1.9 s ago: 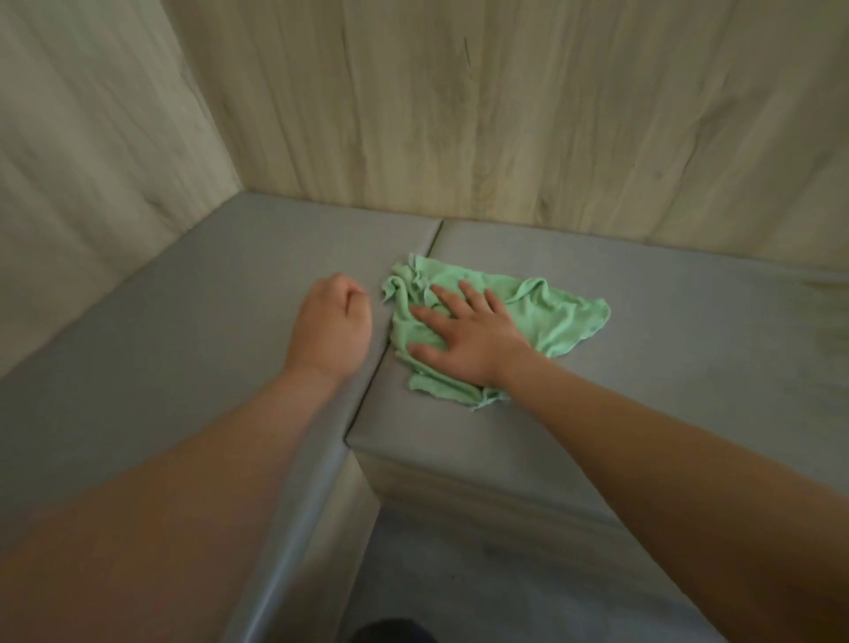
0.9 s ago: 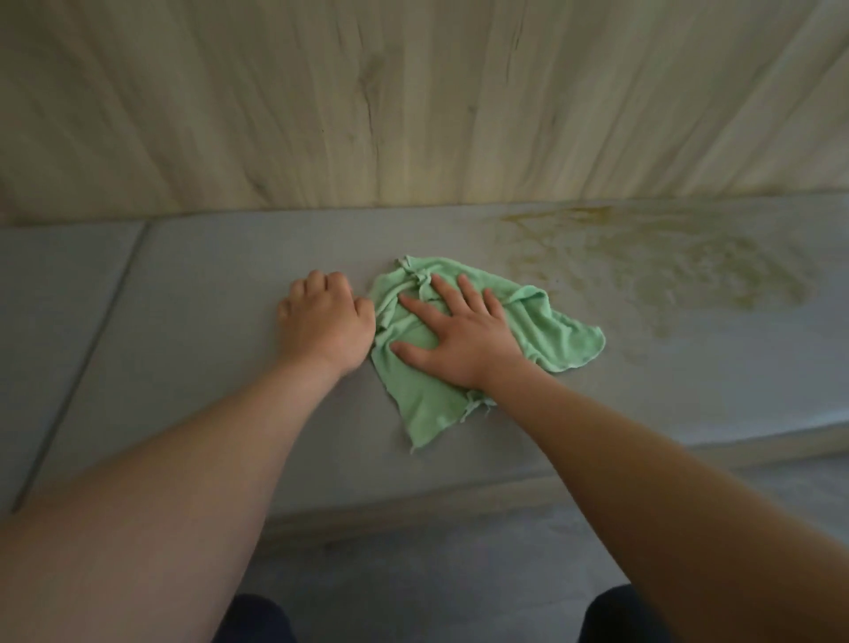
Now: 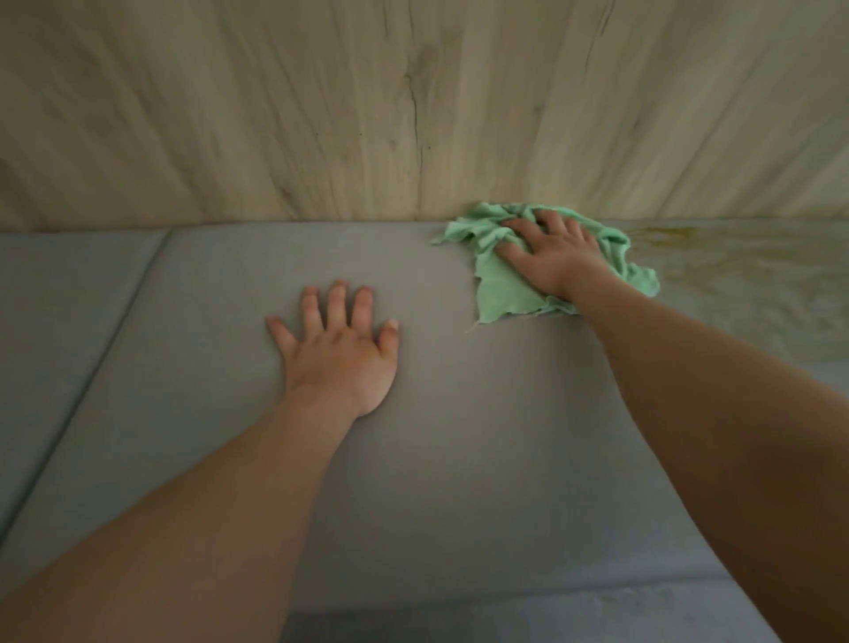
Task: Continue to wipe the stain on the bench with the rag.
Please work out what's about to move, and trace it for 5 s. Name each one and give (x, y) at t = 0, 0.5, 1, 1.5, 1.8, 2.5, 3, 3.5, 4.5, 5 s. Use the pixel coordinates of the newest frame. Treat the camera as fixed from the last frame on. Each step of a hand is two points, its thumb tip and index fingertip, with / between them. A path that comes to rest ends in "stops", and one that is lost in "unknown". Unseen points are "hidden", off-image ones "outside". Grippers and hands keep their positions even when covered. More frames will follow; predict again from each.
green cleaning rag: (544, 261) (594, 292) (612, 515) (592, 530) (611, 531) (667, 497) (826, 381) (726, 486) (702, 475) (678, 397)
left hand: (389, 316)/(363, 285) (386, 315)/(361, 286) (502, 371)/(510, 311) (550, 441)/(537, 423) (579, 405)/(583, 417) (582, 354)/(573, 353) (657, 405)/(686, 385) (714, 599)/(678, 627) (570, 381)/(553, 385) (569, 327)/(542, 313)
right hand: (500, 242)/(508, 222) (531, 287)/(549, 254) (514, 514)/(538, 424) (617, 517)/(628, 467) (657, 530)/(667, 440) outside outside (810, 454)/outside (656, 466)/(658, 388) (604, 363)/(609, 304)

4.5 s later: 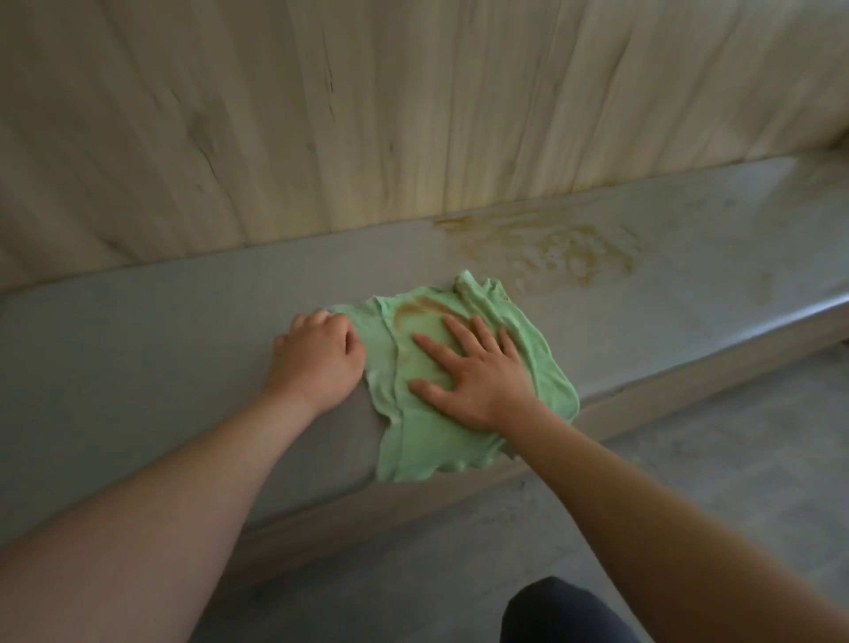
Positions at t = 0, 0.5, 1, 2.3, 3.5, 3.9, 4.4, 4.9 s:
green cleaning rag: (451, 378) (450, 334) (431, 264) (421, 374) (381, 322) (542, 341) (588, 274) (542, 241)
left hand: (351, 336)/(346, 344) (361, 301)/(345, 296) (371, 298)/(347, 276) (356, 297)/(346, 279) (262, 342)/(229, 348) (461, 295)/(432, 291) (498, 274)/(462, 251) (498, 273)/(461, 256)
right hand: (414, 379)/(420, 329) (387, 321)/(395, 280) (377, 251)/(387, 225) (367, 384)/(375, 332) (349, 323)/(341, 280) (534, 359)/(491, 315) (520, 264)/(524, 236) (516, 227)/(512, 206)

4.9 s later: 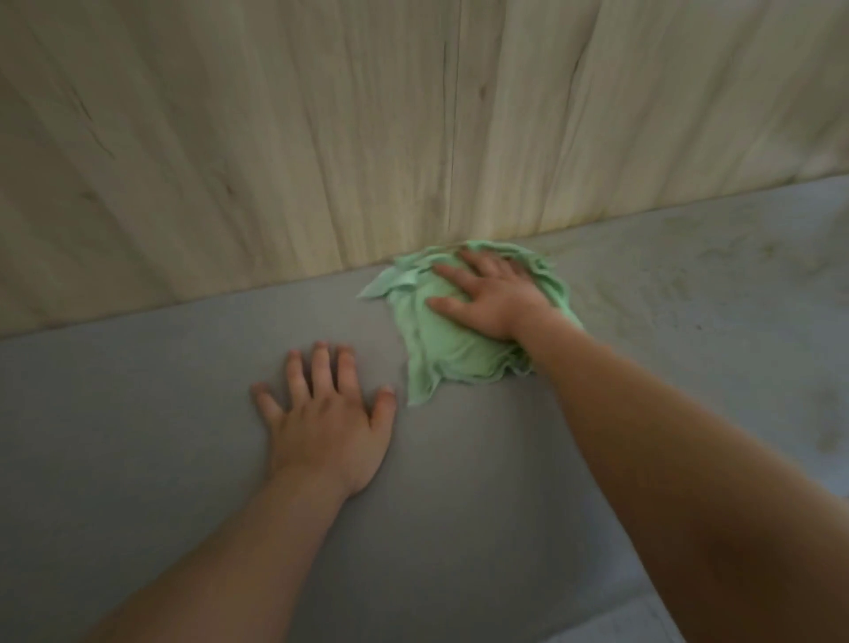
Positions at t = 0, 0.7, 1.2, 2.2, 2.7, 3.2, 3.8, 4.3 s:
green cleaning rag: (475, 316) (495, 296) (547, 351) (597, 505) (655, 513) (696, 399) (635, 257) (565, 268)
left hand: (383, 381)/(343, 345) (385, 382)/(344, 342) (378, 382)/(338, 346) (406, 392)/(367, 359) (504, 410)/(463, 387) (515, 347)/(482, 331) (513, 342)/(498, 301) (516, 343)/(498, 303)
right hand: (431, 299)/(438, 261) (460, 276)/(478, 247) (478, 356)/(491, 309) (586, 621)/(532, 477) (607, 566)/(583, 461) (586, 375)/(612, 322) (576, 229)/(634, 213) (536, 245)/(556, 225)

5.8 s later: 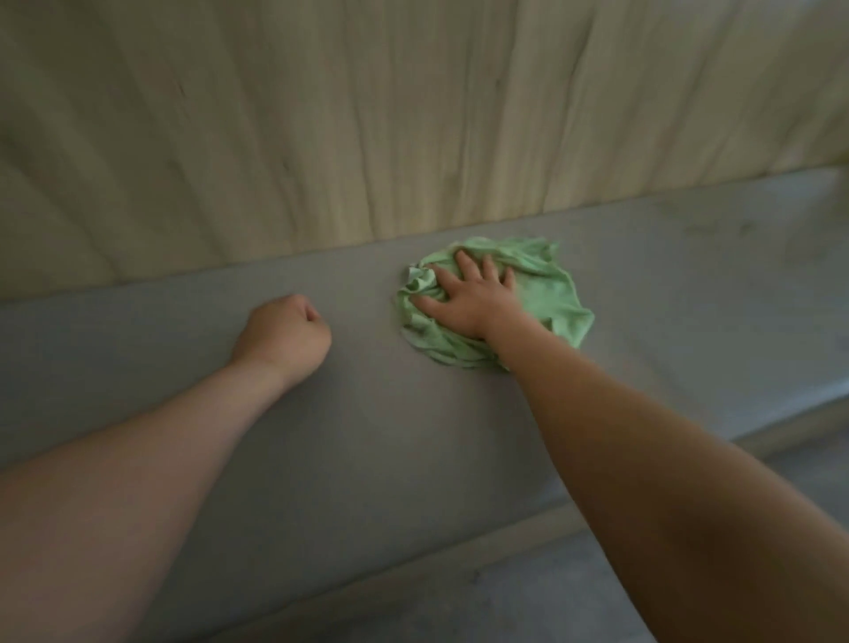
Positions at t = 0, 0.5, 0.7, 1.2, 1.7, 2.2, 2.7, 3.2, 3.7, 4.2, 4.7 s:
green cleaning rag: (494, 301) (597, 323) (675, 317) (830, 319) outside (837, 252) (707, 234) (656, 223) (766, 207) (726, 220) (731, 230)
left hand: (309, 319)/(312, 334) (405, 292)/(398, 300) (511, 302)/(502, 302) (696, 278)/(657, 247) (687, 286)/(647, 249) (683, 286)/(641, 250) (687, 285)/(639, 253) stops
right hand: (414, 300)/(433, 268) (552, 311)/(564, 277) (636, 290)/(662, 270) (804, 282)/outside (824, 258)/outside (769, 236)/(798, 226) (681, 216)/(690, 201) (620, 226)/(600, 215) (719, 197)/(742, 187) (704, 208)/(701, 193) (690, 240)/(688, 220)

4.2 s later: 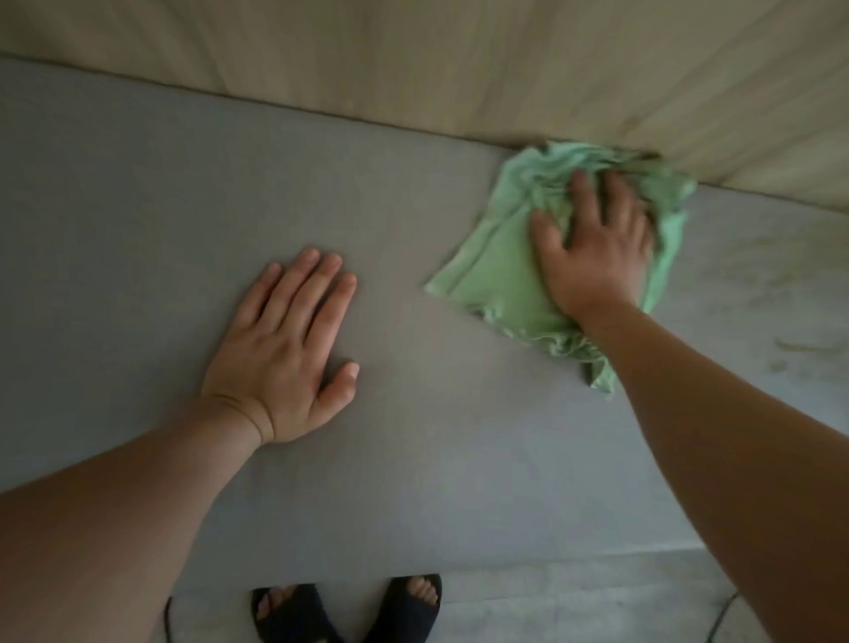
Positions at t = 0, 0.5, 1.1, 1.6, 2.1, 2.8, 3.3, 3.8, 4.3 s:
green cleaning rag: (564, 252) (510, 295) (306, 414) (552, 363) (587, 370) (743, 405) (680, 468) (677, 478) (824, 405)
left hand: (349, 356)/(339, 270) (354, 360)/(341, 270) (123, 452)/(88, 428) (344, 427)/(325, 451) (590, 363)/(563, 297) (773, 415)/(775, 355) (644, 551)/(669, 466) (653, 431)/(666, 371) (811, 315)/(825, 283)
right hand: (544, 219)/(585, 178) (437, 282)/(489, 235) (225, 523)/(203, 440) (502, 367)/(530, 301) (637, 377)/(641, 329) (776, 425)/(793, 382) (685, 514)/(699, 465) (756, 443)/(762, 381) outside

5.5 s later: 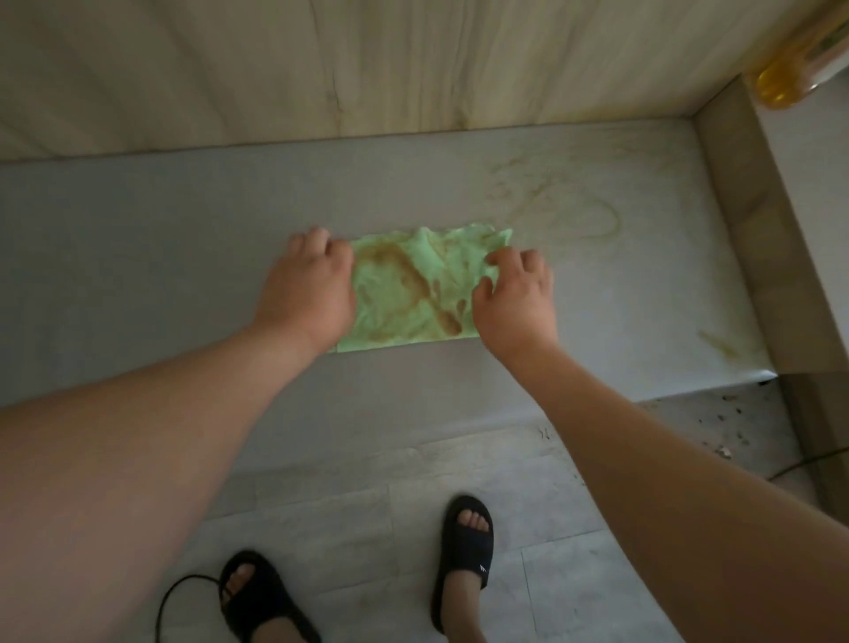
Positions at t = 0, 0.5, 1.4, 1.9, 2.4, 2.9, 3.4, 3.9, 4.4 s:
green cleaning rag: (418, 288) (434, 322) (691, 349) (702, 346) (672, 263) (674, 332) (652, 267) (493, 220) (431, 202)
left hand: (334, 287)/(337, 262) (327, 321)/(347, 324) (576, 356)/(569, 293) (579, 361)/(586, 294) (575, 362)/(581, 295) (579, 359)/(582, 290) (574, 355)/(568, 290) (437, 281)/(390, 232) (430, 265)/(388, 233)
right hand: (487, 285)/(493, 260) (414, 277)/(457, 251) (655, 346)/(686, 309) (692, 316)/(755, 309) (655, 233)/(715, 212) (654, 289)/(723, 287) (612, 239)/(669, 216) (463, 226)/(460, 185) (408, 222)/(384, 187)

